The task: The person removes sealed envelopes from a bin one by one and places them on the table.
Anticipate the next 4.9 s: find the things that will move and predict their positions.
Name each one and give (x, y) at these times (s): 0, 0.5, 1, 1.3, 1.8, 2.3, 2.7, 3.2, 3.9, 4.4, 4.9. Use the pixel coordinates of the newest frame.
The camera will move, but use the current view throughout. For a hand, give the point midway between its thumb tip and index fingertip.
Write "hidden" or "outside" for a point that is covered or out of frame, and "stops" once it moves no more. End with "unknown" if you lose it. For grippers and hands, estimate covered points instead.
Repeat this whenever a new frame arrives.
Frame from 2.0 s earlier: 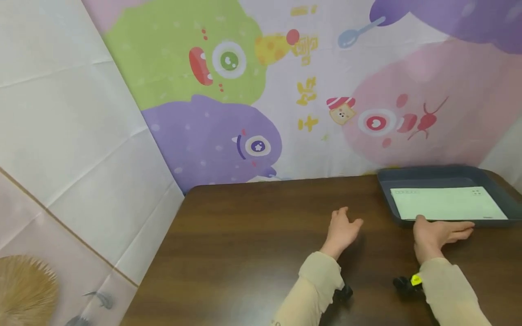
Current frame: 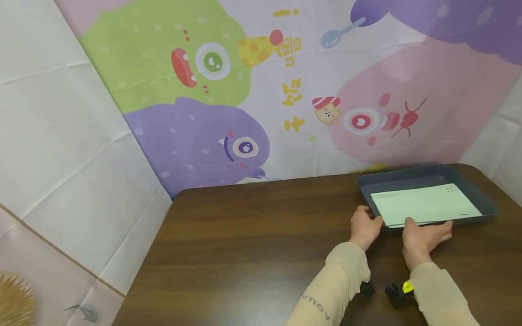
dark gray plastic tray: (427, 196) (422, 200) (422, 204) (421, 206) (418, 208) (418, 211) (417, 214) (412, 221) (407, 227) (403, 234) (402, 240)
light green envelope: (425, 205) (422, 209) (420, 213) (420, 215) (418, 217) (417, 220) (416, 223) (411, 230) (406, 236) (401, 244) (401, 252)
left hand: (366, 211) (362, 214) (362, 219) (360, 220) (357, 222) (357, 225) (355, 229) (351, 236) (340, 240) (335, 245) (333, 250)
right hand: (423, 217) (417, 223) (416, 226) (415, 230) (413, 232) (411, 236) (410, 241) (409, 247) (427, 249) (450, 254) unknown

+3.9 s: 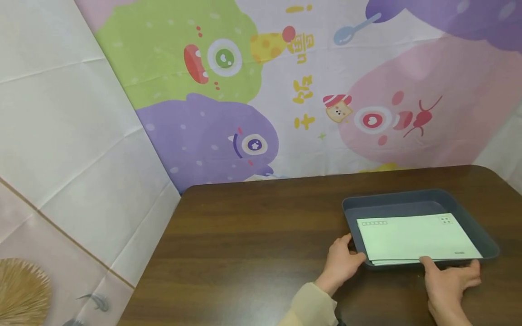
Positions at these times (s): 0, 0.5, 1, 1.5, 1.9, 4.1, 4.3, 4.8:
dark gray plastic tray: (419, 227) (416, 235) (415, 241) (414, 245) (416, 246) stops
light green envelope: (418, 237) (413, 245) (413, 253) (415, 256) (416, 257) stops
left hand: (349, 240) (344, 244) (342, 250) (341, 253) (343, 257) (358, 245) stops
right hand: (439, 251) (463, 257) unknown

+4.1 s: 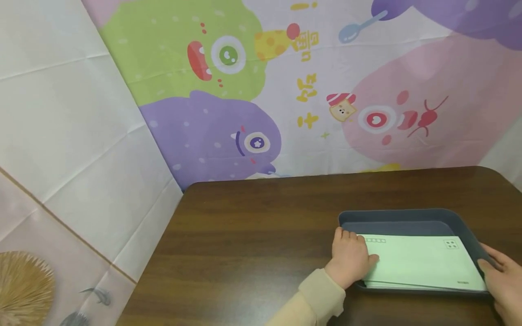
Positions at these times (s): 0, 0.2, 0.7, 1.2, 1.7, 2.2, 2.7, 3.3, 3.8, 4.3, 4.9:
light green envelope: (418, 261) (418, 261) (418, 262) (417, 260) (414, 259) (410, 251) (413, 249) (382, 205) (372, 187) (366, 187) (364, 187)
left hand: (359, 245) (360, 248) (359, 248) (358, 244) (352, 244) (348, 240) (347, 232) (335, 209) (331, 198) (326, 195) (326, 196)

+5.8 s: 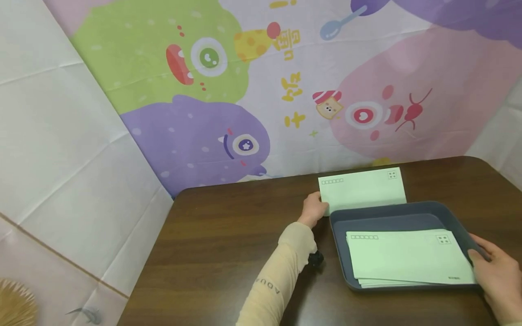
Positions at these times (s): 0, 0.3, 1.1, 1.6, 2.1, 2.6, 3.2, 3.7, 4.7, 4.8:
left hand: (321, 200) (321, 201) (322, 197) (324, 201) (325, 204) (324, 203) (333, 194) (360, 238) (356, 242) (357, 242)

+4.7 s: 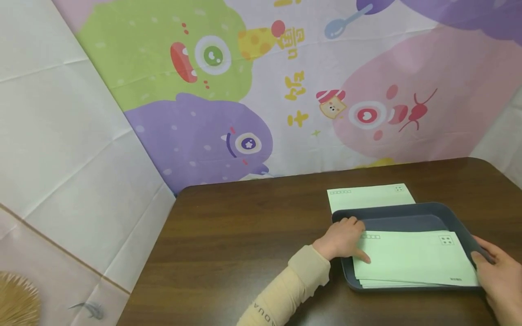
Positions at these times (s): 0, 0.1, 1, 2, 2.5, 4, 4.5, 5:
light green envelope: (411, 257) (411, 257) (409, 249) (406, 246) (403, 242) (416, 240) (407, 234) (401, 221)
left hand: (358, 242) (359, 242) (359, 235) (355, 230) (354, 226) (356, 219) (350, 217) (342, 209)

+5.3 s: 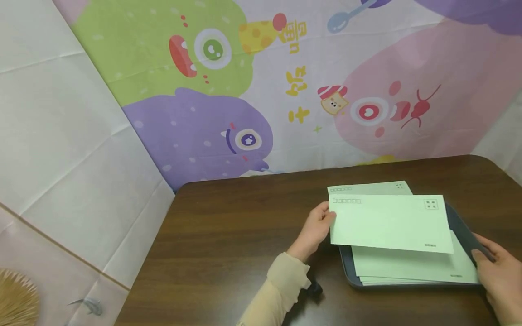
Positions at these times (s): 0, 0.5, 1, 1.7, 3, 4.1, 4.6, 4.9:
light green envelope: (390, 222) (353, 197) (326, 194) (290, 192) (292, 201) (297, 206) stops
left hand: (331, 206) (301, 195) (279, 189) (251, 190) (259, 201) (264, 210) stops

